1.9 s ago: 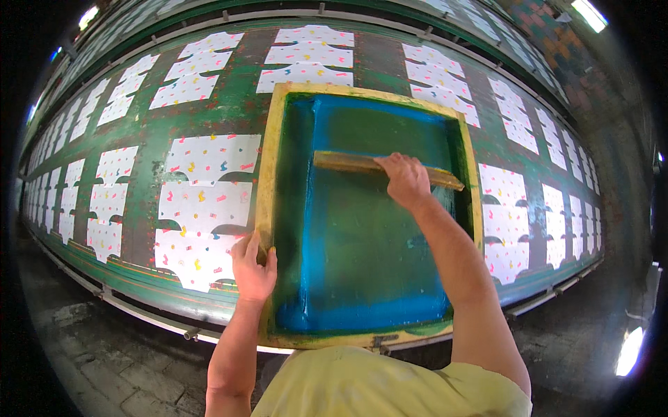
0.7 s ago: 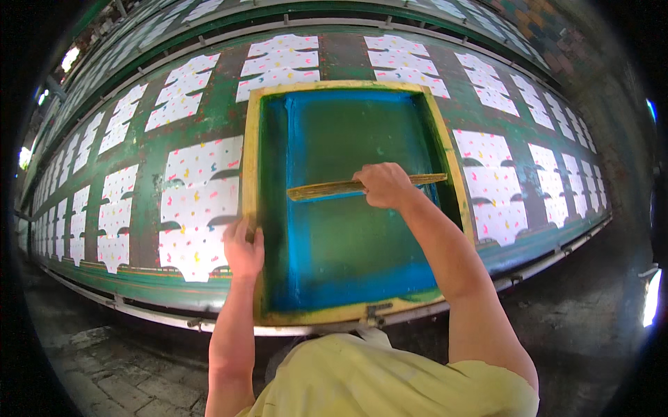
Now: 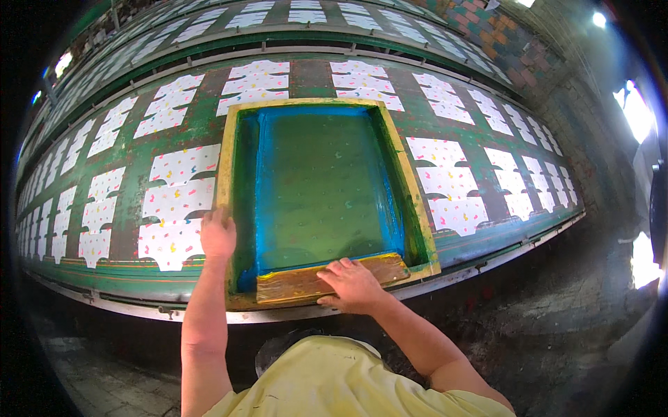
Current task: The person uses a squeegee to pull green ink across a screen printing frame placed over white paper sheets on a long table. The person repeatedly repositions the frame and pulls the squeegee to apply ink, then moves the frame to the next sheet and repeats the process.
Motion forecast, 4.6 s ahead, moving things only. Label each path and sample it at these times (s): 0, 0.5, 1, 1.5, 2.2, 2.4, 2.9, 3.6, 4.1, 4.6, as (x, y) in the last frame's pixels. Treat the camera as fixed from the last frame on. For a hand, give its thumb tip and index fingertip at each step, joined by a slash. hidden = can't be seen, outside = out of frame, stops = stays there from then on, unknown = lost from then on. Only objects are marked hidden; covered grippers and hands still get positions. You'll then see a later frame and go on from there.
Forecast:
wooden screen printing frame: (322, 193) (315, 197) (318, 194) (323, 193) (382, 177) (414, 178) (444, 184) (427, 195) (436, 190) (442, 186)
wooden squeegee: (332, 280) (333, 280) (333, 280) (335, 280) (405, 261) (441, 254) (474, 251) (477, 247) (472, 242) (474, 250)
left hand: (228, 220)/(221, 209) (220, 219)/(207, 213) (222, 219)/(210, 217) (223, 226)/(210, 229) (259, 203)/(249, 202) (314, 207)/(304, 205) (371, 211)/(363, 209) (369, 216)/(358, 204) (376, 214)/(356, 195) (383, 211)/(364, 192)
right hand: (322, 301)/(323, 274) (343, 190)/(346, 163) (377, 171)/(377, 160) (416, 237)/(425, 210) (454, 216)/(458, 198) (479, 216)/(480, 201) (499, 218)/(500, 204) (495, 247)/(493, 231) (477, 245)/(468, 237) (483, 252)/(473, 245)

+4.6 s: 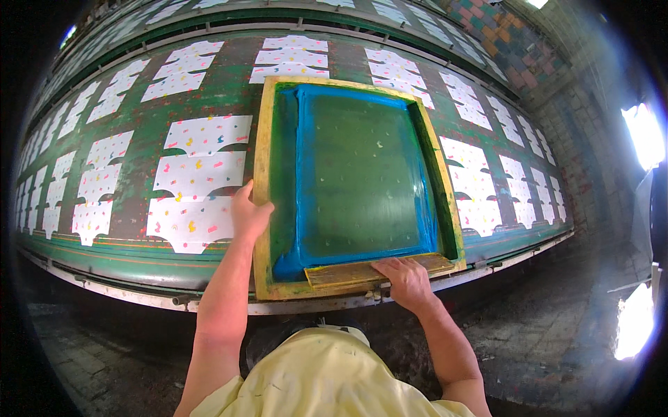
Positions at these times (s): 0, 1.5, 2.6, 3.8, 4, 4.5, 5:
wooden screen printing frame: (355, 179) (348, 172) (357, 182) (366, 177) (365, 177) (396, 174) (458, 180)
wooden squeegee: (380, 271) (359, 95) (377, 254) (369, 280) (371, 281) (402, 269) (476, 254)
left hand: (268, 205)/(250, 181) (259, 221)/(247, 198) (264, 200)/(259, 181) (250, 201)/(234, 201) (249, 207)/(234, 204) (256, 199)/(249, 195) (369, 196)/(361, 192)
right hand: (393, 276)/(377, 264) (365, 98)/(357, 92) (383, 259)/(371, 248) (456, 209)/(452, 198) (461, 207)/(455, 198) (475, 198)/(469, 186) (510, 202)/(504, 193)

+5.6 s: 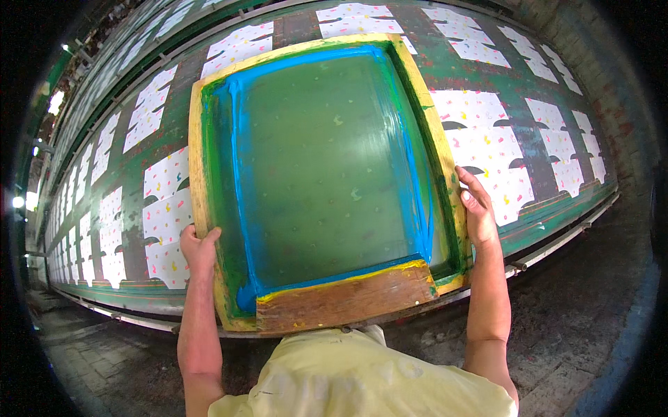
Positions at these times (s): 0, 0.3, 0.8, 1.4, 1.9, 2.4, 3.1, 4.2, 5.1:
wooden screen printing frame: (324, 177) (327, 181) (323, 182) (318, 184) (323, 180) (322, 178) (308, 166) (319, 181) (329, 176)
wooden squeegee: (348, 299) (348, 299) (343, 291) (344, 302) (347, 285) (326, 177) (312, 70) (348, 277) (342, 295)
left hand: (216, 230)/(209, 227) (220, 232)/(212, 229) (223, 212)/(207, 190) (229, 211)/(213, 188) (223, 219)/(207, 196) (222, 227)/(205, 203) (219, 222)/(208, 207) (223, 205)/(210, 192) (208, 208)/(194, 208)
right hand: (459, 194)/(456, 170) (417, 258)/(418, 227) (366, 304)/(343, 286) (356, 310)/(336, 293) (345, 295)/(331, 278) (330, 183)/(314, 174) (319, 72)/(310, 68) (353, 285)/(335, 273) (446, 220)/(455, 189)

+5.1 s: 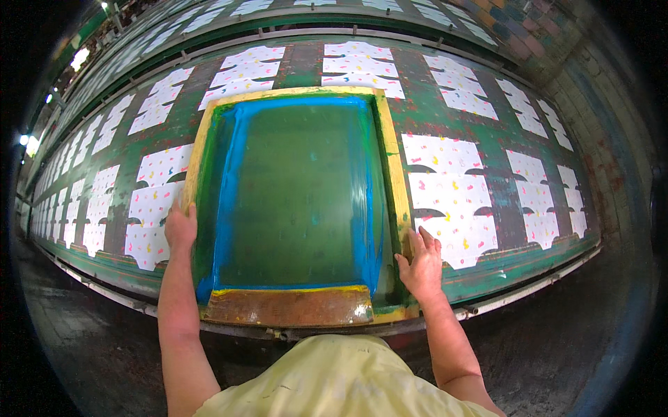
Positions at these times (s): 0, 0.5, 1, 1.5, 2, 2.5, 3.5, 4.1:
wooden screen printing frame: (297, 198) (294, 196) (341, 192) (430, 192) (453, 193) (437, 204) (447, 208) (443, 201)
wooden squeegee: (289, 308) (291, 312) (331, 303) (443, 296) (469, 289) stops
left hand: (190, 205)/(178, 202) (196, 218)/(184, 217) (206, 203)/(200, 201) (307, 209)/(298, 204) (344, 209)/(335, 207) (346, 216)/(333, 206) (361, 219)/(350, 189) (358, 223)/(341, 195)
right hand: (400, 256)/(411, 228) (404, 248)/(411, 220) (441, 232)/(446, 205) (502, 235)/(508, 213) (514, 233)/(519, 213) (504, 275)/(506, 253) (474, 294)/(464, 283) (472, 299)/(462, 284)

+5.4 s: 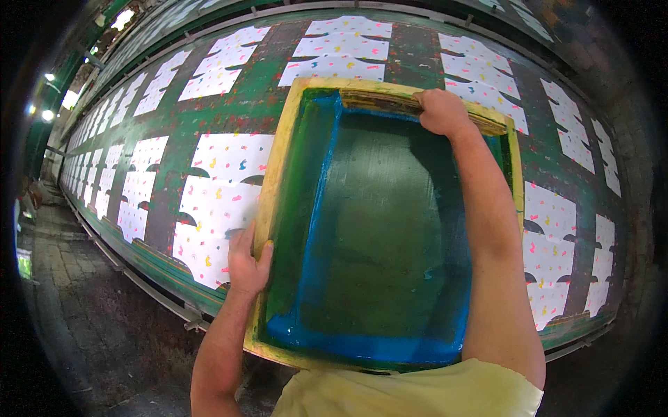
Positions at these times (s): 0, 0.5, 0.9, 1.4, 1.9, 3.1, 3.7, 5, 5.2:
wooden screen printing frame: (388, 219) (392, 237) (397, 240) (407, 227) (405, 236) (492, 243) (545, 257) (537, 259) (540, 259)
wooden squeegee: (426, 109) (420, 208) (399, 316) (381, 341) (375, 345) (458, 353) (519, 348) (528, 332) (531, 337)
left hand: (267, 247)/(254, 222) (273, 231)/(262, 209) (279, 225)/(266, 202) (269, 221)/(260, 207) (266, 214)/(245, 214) (328, 234)/(318, 225) (451, 264)/(441, 259) (467, 268)/(458, 235) (468, 265)/(457, 233)
right hand: (425, 114)/(417, 106) (421, 221)/(412, 206) (398, 332)/(386, 315) (361, 376)/(372, 348) (486, 310)/(507, 289) (546, 293)/(560, 273) (573, 296)/(585, 279) (537, 344)/(534, 332) (542, 347)/(536, 337)

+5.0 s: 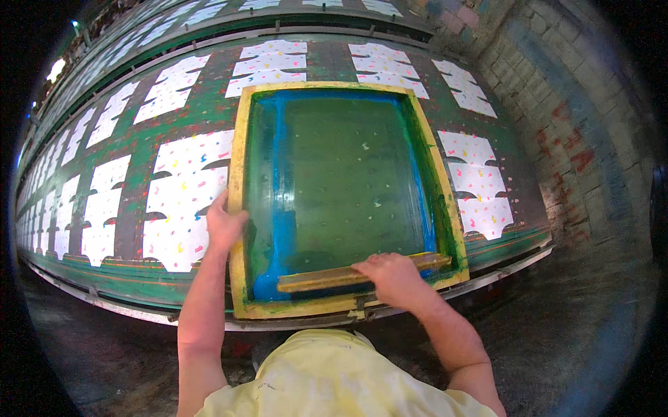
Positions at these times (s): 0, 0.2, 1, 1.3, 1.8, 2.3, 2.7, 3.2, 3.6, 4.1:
wooden screen printing frame: (344, 193) (343, 191) (341, 190) (336, 185) (327, 176) (328, 175) (329, 179) (330, 176) (335, 183) (340, 193)
wooden squeegee: (365, 273) (372, 278) (365, 268) (352, 163) (332, 91) (311, 122) (357, 185) (343, 93) (345, 107) (360, 216)
left hand: (244, 213)/(232, 189) (247, 211)/(233, 188) (240, 221)/(228, 193) (241, 222)/(226, 199) (240, 222)/(225, 203) (228, 212)/(223, 205) (227, 212)/(225, 206) (226, 212)/(222, 207) (228, 211)/(225, 205) (244, 205)/(229, 191)
right hand: (377, 282)/(358, 267) (384, 284)/(366, 273) (364, 273)/(351, 256) (359, 171)/(343, 158) (335, 101)/(326, 91) (319, 128)/(306, 127) (361, 180)/(347, 182) (346, 101)/(335, 93) (347, 114)/(340, 111) (360, 223)/(354, 214)

